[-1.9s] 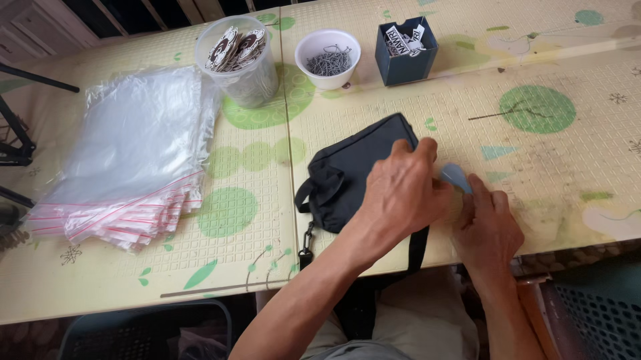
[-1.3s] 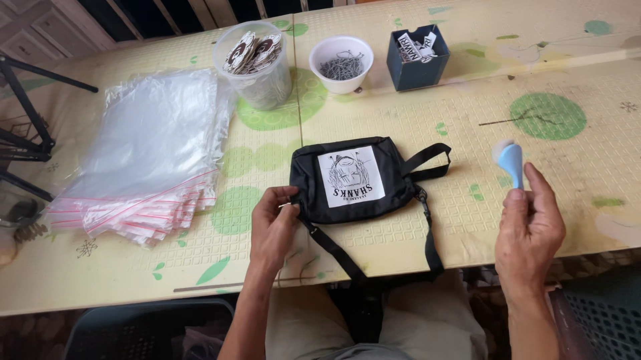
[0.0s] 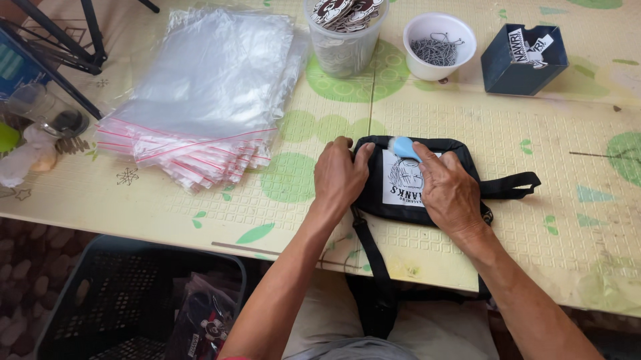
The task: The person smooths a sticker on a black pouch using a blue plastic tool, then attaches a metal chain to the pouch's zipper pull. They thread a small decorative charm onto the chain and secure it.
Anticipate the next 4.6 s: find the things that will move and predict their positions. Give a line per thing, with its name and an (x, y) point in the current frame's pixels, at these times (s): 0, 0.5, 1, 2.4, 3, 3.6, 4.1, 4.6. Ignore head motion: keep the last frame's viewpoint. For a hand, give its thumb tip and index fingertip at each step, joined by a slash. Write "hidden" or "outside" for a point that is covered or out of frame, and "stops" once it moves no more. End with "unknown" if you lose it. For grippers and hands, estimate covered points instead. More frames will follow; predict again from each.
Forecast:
small light blue plastic brush: (407, 149) (408, 149) (395, 118) (371, 152) (372, 155) (475, 164) (456, 159) (477, 181)
left hand: (365, 145)/(349, 145) (391, 199)/(384, 174) (404, 198)/(379, 176) (356, 148)/(367, 144) (357, 146)/(368, 142) (357, 146)/(365, 145) (367, 140)/(391, 137) (413, 157)/(426, 161)
right hand: (423, 165)/(415, 144) (424, 163)/(413, 143) (416, 126)/(400, 115) (394, 162)/(375, 147) (397, 164)/(378, 152) (492, 175)/(478, 166) (481, 168)/(463, 154) (505, 187)/(483, 178)

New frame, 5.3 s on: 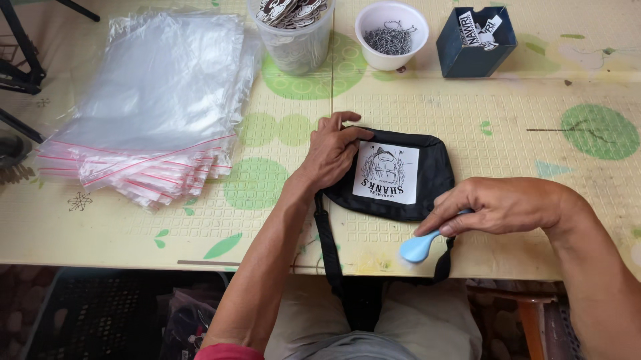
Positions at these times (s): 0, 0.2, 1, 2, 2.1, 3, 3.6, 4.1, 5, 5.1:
small light blue plastic brush: (421, 246) (416, 139) (386, 155) (354, 226) (351, 202) (459, 198) (397, 194) (334, 213) (338, 160) (349, 147)
left hand: (354, 141)/(372, 135) (348, 136)/(368, 131) (349, 135)/(351, 128) (347, 134)/(348, 134) (346, 134)/(348, 134) (349, 137)/(349, 138) (312, 201)/(330, 177) (313, 186)/(323, 176) (299, 189)/(311, 171) (299, 188)/(312, 172)
right hand: (441, 235)/(414, 237) (439, 151)/(424, 128) (408, 160)/(392, 153) (371, 203)/(354, 202) (372, 196)/(355, 192) (495, 221)/(475, 191) (422, 208)/(405, 186) (357, 201)/(339, 194) (353, 167)/(346, 172) (376, 155)/(364, 153)

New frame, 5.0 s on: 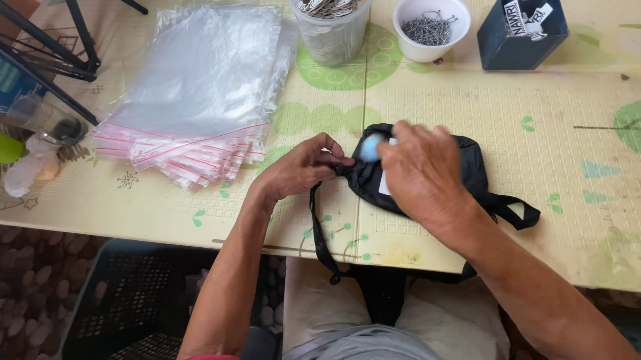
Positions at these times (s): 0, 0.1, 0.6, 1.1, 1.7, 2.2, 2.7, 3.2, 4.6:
black pouch with white printed patch and strap: (419, 172) (419, 173) (424, 172) (428, 175) (426, 175) (421, 173) (421, 173) (429, 169) (435, 171)
small light blue plastic brush: (372, 148) (383, 135) (362, 193) (567, 230) (530, 209) (497, 176) (504, 190) (513, 193) (539, 196)
left hand: (331, 176)/(343, 159) (331, 175)/(344, 160) (336, 175)/(354, 167) (357, 175)/(365, 170) (477, 174)/(473, 172) (459, 168)/(462, 168) (462, 166)/(455, 170) (503, 209)/(494, 188) (517, 210)/(483, 159)
right hand: (386, 155)/(378, 160) (411, 143)/(399, 142) (392, 215)/(371, 202) (588, 265)/(585, 235) (550, 241)/(552, 214) (512, 195)/(506, 178) (527, 213)/(514, 189) (542, 228)/(532, 195) (569, 203)/(537, 189)

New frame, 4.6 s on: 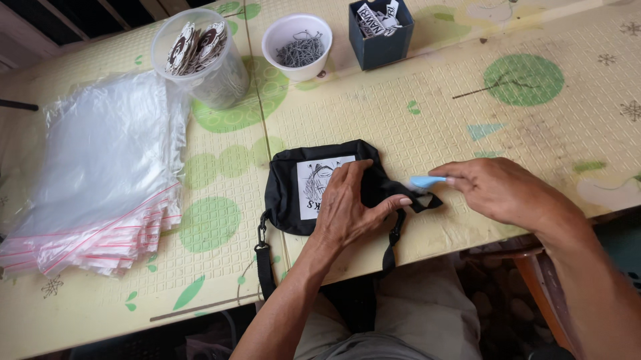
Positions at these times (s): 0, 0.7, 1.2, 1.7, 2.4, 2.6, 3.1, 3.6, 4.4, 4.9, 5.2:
small light blue plastic brush: (427, 181) (384, 167) (408, 183) (317, 280) (404, 205) (407, 198) (406, 195) (413, 191) (416, 194) (410, 219) (432, 233)
left hand: (405, 202)/(370, 162) (367, 173)/(370, 169) (356, 192)/(381, 177) (359, 184)/(386, 180) (376, 209)/(379, 187) (377, 207)/(380, 188) (368, 203)/(377, 190) (376, 202)/(376, 192) (372, 206)/(367, 198) (374, 209)/(370, 199) (373, 209)/(375, 191)
right hand: (449, 182)/(425, 174) (405, 172)/(387, 159) (447, 202)/(425, 173) (343, 282)/(321, 268) (424, 225)/(411, 204) (425, 217)/(413, 198) (421, 209)/(409, 190) (440, 209)/(422, 194) (442, 222)/(428, 194) (446, 249)/(417, 220) (467, 260)/(443, 234)

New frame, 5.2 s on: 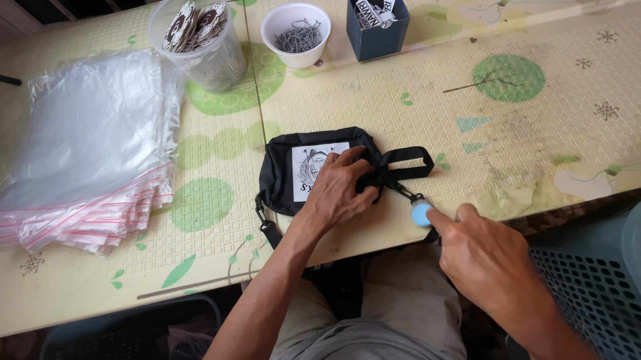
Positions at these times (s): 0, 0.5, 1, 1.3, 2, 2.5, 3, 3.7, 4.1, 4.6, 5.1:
small light blue plastic brush: (423, 214) (459, 191) (433, 188) (409, 184) (386, 190) (391, 193) (395, 205) (388, 208) (396, 205) (403, 211) (385, 219)
left hand: (367, 190)/(370, 175) (425, 197)/(398, 176) (397, 211)/(388, 190) (360, 199)/(375, 189) (353, 200)/(370, 185) (360, 202)/(368, 185) (374, 216)/(359, 194) (370, 215)/(360, 197) (374, 223)/(353, 206) (372, 225)/(357, 213) (364, 221)/(358, 204)
right hand: (455, 239)/(433, 216) (480, 214)/(473, 192) (452, 209)/(445, 189) (427, 205)/(420, 184) (408, 211)/(398, 188) (412, 215)/(402, 193) (417, 222)/(405, 201) (412, 225)/(402, 204) (420, 228)/(405, 205) (424, 235)/(413, 210) (410, 243)/(397, 218)

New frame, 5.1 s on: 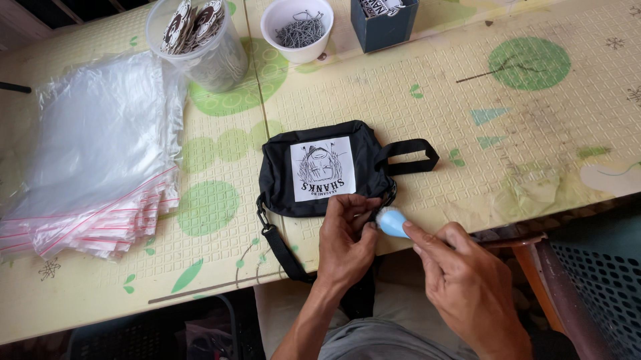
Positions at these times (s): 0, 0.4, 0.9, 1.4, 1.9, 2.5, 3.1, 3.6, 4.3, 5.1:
black pouch with white printed patch and strap: (324, 168) (321, 170) (319, 167) (319, 167) (318, 168) (315, 167) (317, 167) (317, 166) (320, 170) (341, 166)
small light blue plastic brush: (394, 223) (380, 219) (409, 220) (373, 203) (386, 197) (388, 184) (384, 202) (390, 194) (393, 222) (403, 175)
left hand: (371, 225)/(365, 207) (370, 219)/(361, 207) (382, 223)/(380, 202) (356, 200)/(365, 195) (356, 200)/(365, 196) (342, 194)/(355, 191) (341, 193)/(351, 192) (342, 192)/(352, 192) (329, 216)/(332, 200) (358, 176)/(353, 177)
right hand: (420, 248)/(406, 222) (405, 243)/(391, 218) (430, 245)/(421, 220) (401, 224)/(389, 204) (410, 218)/(398, 197) (410, 198)/(397, 181) (406, 225)/(395, 201) (410, 214)/(402, 191) (418, 243)/(406, 218) (418, 196)/(409, 179)

